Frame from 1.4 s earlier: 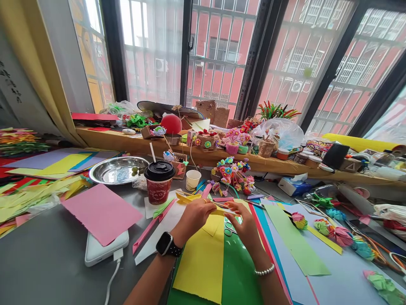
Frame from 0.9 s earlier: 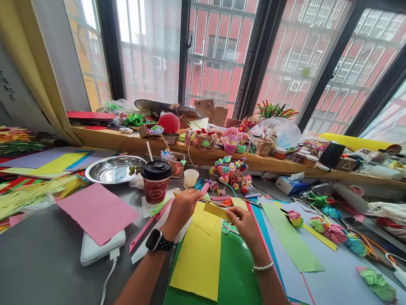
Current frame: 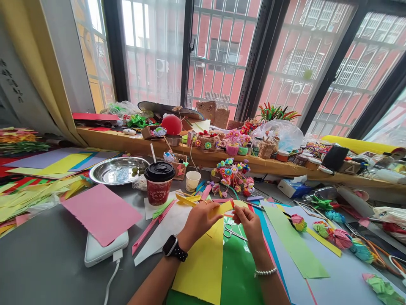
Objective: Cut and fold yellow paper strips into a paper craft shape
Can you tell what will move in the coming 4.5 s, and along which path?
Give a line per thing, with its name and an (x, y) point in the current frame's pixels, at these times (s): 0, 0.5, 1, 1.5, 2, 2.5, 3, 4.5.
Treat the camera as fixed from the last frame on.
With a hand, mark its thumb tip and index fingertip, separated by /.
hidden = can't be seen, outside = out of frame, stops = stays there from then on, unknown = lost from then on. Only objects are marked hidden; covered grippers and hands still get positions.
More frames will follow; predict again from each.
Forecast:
small yellow paper strip: (221, 209) (225, 217) (225, 222) (223, 222) (219, 222) (219, 221) (217, 223) (219, 231)
left hand: (223, 216)/(221, 207) (229, 218)/(230, 213) (226, 213)/(228, 212) (223, 205)/(224, 214) (222, 205)/(219, 215) (224, 206)/(224, 208) (223, 209)/(220, 204) (229, 217)/(222, 210)
right hand: (235, 207)/(232, 215) (232, 209)/(229, 209) (232, 212)/(228, 204) (232, 215)/(226, 204) (230, 218)/(224, 204) (232, 219)/(223, 203) (231, 219)/(221, 205) (228, 212)/(224, 214)

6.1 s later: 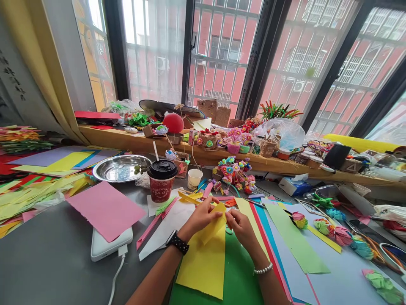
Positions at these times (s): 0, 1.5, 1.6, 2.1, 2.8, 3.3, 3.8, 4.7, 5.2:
small yellow paper strip: (214, 222) (219, 197) (220, 197) (223, 196) (221, 197) (219, 197) (216, 203) (218, 223) (219, 229)
left hand: (223, 213)/(219, 205) (225, 206)/(225, 206) (225, 206)/(226, 206) (223, 204)/(222, 207) (225, 207)/(227, 207) (224, 207)/(225, 209) (223, 205)/(224, 203) (225, 208)/(223, 211) (229, 216)/(223, 219)
right hand: (226, 212)/(228, 223) (229, 208)/(226, 214) (231, 207)/(228, 214) (225, 211)/(221, 217) (231, 208)/(228, 213) (224, 212)/(225, 219) (229, 208)/(227, 212) (230, 209)/(225, 211) (229, 210)/(227, 216)

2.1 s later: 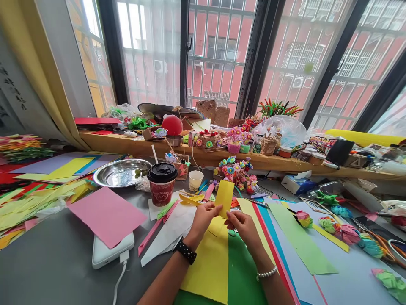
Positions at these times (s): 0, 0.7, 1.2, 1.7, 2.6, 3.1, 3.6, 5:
small yellow paper strip: (224, 198) (222, 199) (220, 199) (218, 205) (220, 225) (222, 232) (221, 236) (217, 237)
left hand: (224, 206)/(224, 209) (227, 209)/(229, 209) (226, 209)/(227, 211) (225, 207)/(225, 205) (226, 211)/(225, 214) (231, 218)/(225, 221) (230, 220)/(224, 225) (228, 221)/(214, 224)
right hand: (226, 214)/(223, 220) (233, 209)/(230, 215) (226, 214)/(227, 221) (231, 210)/(229, 214) (232, 211)/(227, 213) (231, 212)/(229, 218) (229, 215)/(228, 220) (227, 217)/(229, 227)

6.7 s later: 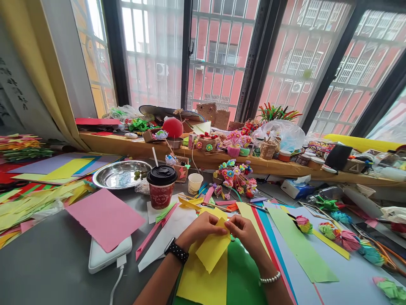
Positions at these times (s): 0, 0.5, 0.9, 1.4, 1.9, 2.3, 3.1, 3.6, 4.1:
small yellow paper strip: (213, 246) (215, 235) (222, 220) (223, 205) (223, 202) (223, 203) (224, 204) (228, 206) (228, 206)
left hand: (228, 232)/(212, 230) (229, 229)/(223, 222) (224, 215)/(219, 196) (231, 221)/(230, 214) (226, 213)/(225, 215) (226, 214)/(226, 219) (226, 215)/(221, 210) (227, 217)/(223, 205) (230, 225)/(225, 207)
right hand: (225, 222)/(229, 230) (227, 219)/(228, 227) (231, 215)/(230, 221) (237, 211)/(235, 216) (227, 216)/(226, 223) (225, 218)/(223, 225) (230, 221)/(225, 217) (229, 219)/(229, 222) (228, 219)/(229, 223)

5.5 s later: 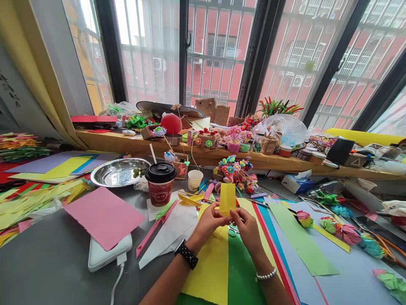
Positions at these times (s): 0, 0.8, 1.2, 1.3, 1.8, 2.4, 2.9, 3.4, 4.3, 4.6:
small yellow paper strip: (228, 200) (221, 202) (219, 200) (219, 199) (219, 200) (218, 197) (220, 201) (220, 200) (219, 198) (217, 198)
left hand: (234, 219)/(227, 207) (228, 215)/(223, 205) (227, 211)/(222, 205) (228, 211)/(222, 205) (228, 211)/(223, 205) (227, 208)/(217, 200) (228, 212)/(218, 201) (226, 211)/(217, 203) stops

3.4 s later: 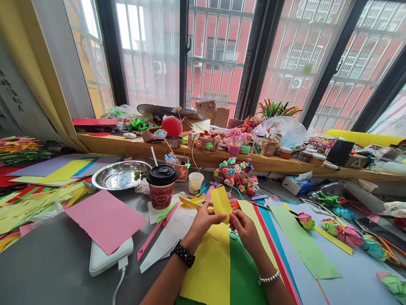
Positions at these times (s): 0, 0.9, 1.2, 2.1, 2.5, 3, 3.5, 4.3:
small yellow paper strip: (221, 203) (221, 201) (219, 201) (230, 216) (229, 224) (226, 224) stops
left hand: (228, 215)/(219, 206) (228, 215)/(221, 205) (227, 213)/(219, 204) (235, 230)/(228, 213) (232, 219)/(232, 217) (228, 210)/(229, 217) (227, 210)/(225, 221) (225, 206)/(222, 220)
right hand: (231, 215)/(230, 223) (228, 218)/(229, 227) (227, 218)/(226, 226) (237, 211)/(236, 210) (233, 215)/(234, 211) (235, 216)/(232, 209) (235, 215)/(232, 208) (234, 221)/(226, 207)

